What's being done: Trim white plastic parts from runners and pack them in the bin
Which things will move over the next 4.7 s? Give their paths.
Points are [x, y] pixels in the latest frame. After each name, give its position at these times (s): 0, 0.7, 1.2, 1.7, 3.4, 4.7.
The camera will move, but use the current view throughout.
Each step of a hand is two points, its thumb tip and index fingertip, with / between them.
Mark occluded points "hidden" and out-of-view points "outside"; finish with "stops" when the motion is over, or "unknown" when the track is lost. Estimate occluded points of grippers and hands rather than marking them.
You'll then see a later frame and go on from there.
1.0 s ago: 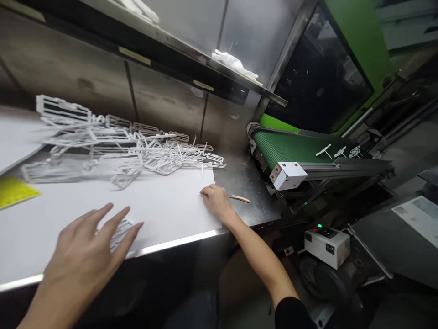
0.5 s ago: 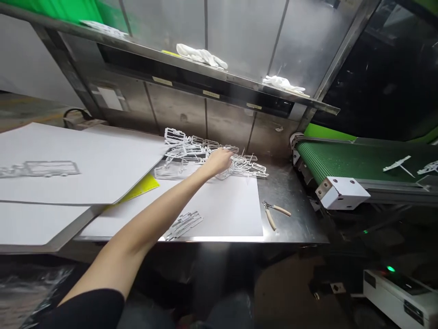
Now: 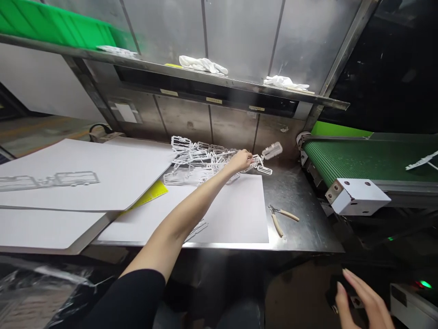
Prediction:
beige-handled cutters: [281, 218] [281, 218] [281, 218] [281, 218] [281, 218] [245, 287]
white plastic frame part: [240, 163] [201, 277] [178, 291] [183, 282] [187, 295] [160, 273]
white plastic frame part: [272, 151] [262, 277] [251, 279] [251, 271] [258, 264] [223, 230]
white S-shaped plastic runner: [257, 159] [228, 283] [220, 291] [223, 277] [232, 276] [202, 247]
left hand: [257, 164]/[253, 162] [192, 284]/[197, 279] [167, 294]/[168, 287] [159, 300]/[169, 278] [180, 320]/[183, 270] [179, 289]/[170, 259]

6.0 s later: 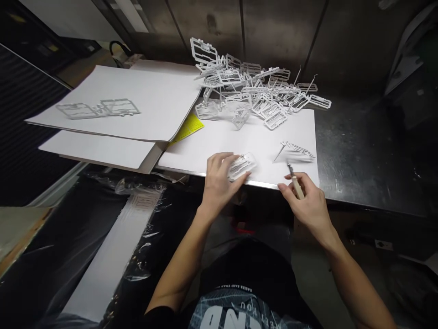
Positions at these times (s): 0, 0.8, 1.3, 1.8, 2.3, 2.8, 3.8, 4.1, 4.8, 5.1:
beige-handled cutters: [295, 183] [314, 175] [306, 180] [291, 187] [292, 188] [291, 175] [304, 172] stops
white plastic frame part: [242, 166] [220, 162] [220, 162] [220, 162] [220, 162] [220, 162] hidden hidden hidden hidden
white plastic frame part: [299, 152] [268, 206] [249, 174] [252, 173] [255, 174] [244, 164] [225, 163] stops
white S-shaped plastic runner: [281, 149] [282, 175] [272, 159] [279, 164] [284, 166] [323, 142] hidden hidden hidden hidden
white runner with two plastic frames: hidden hidden hidden hidden hidden hidden hidden hidden [265, 115] [302, 166]
left hand: [248, 172]/[239, 158] [261, 202]/[250, 156] [254, 185]/[249, 162] [252, 182]/[253, 160] [253, 184]/[255, 162] [245, 172]/[243, 152] [294, 152]/[293, 143] [283, 144]/[274, 133] [270, 114]/[268, 114] [257, 164]/[246, 162]
right hand: [280, 182]/[286, 181] [290, 176]/[295, 174] [288, 182]/[292, 171] [280, 188]/[278, 180] [279, 190]/[280, 179] [283, 178]/[289, 171] outside unknown

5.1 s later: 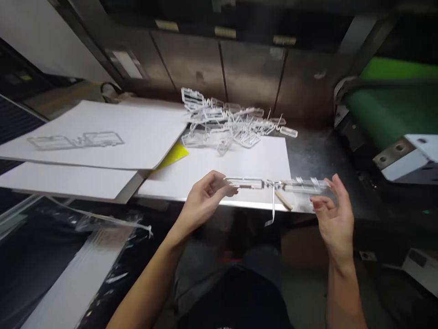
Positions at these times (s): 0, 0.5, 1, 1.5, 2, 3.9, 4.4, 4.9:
white runner with two plastic frames: [274, 185] [257, 224] [259, 226] [254, 223] [248, 227] [240, 232] [242, 232] [240, 198]
left hand: [236, 186]/[227, 185] [210, 225]/[207, 224] [207, 225]/[206, 220] [209, 220]/[207, 221] [201, 216]/[198, 235] [195, 238]/[199, 230] [199, 246]/[198, 250] [204, 221]/[204, 220]
right hand: [312, 200]/[332, 179] [303, 223]/[305, 220] [304, 218]/[305, 208] [301, 219]/[296, 209] [294, 223]/[296, 216] unknown

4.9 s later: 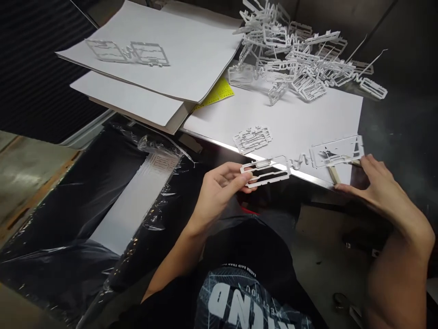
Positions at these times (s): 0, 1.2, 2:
beige-handled cutters: [335, 174] [312, 189] [315, 182]
white runner with two plastic frames: [300, 162] [303, 159] [309, 156]
left hand: [254, 174]/[251, 173] [250, 174]/[247, 176] [272, 181]/[268, 155]
right hand: [336, 179]/[358, 153] [301, 190]/[294, 184] [304, 180]/[297, 182]

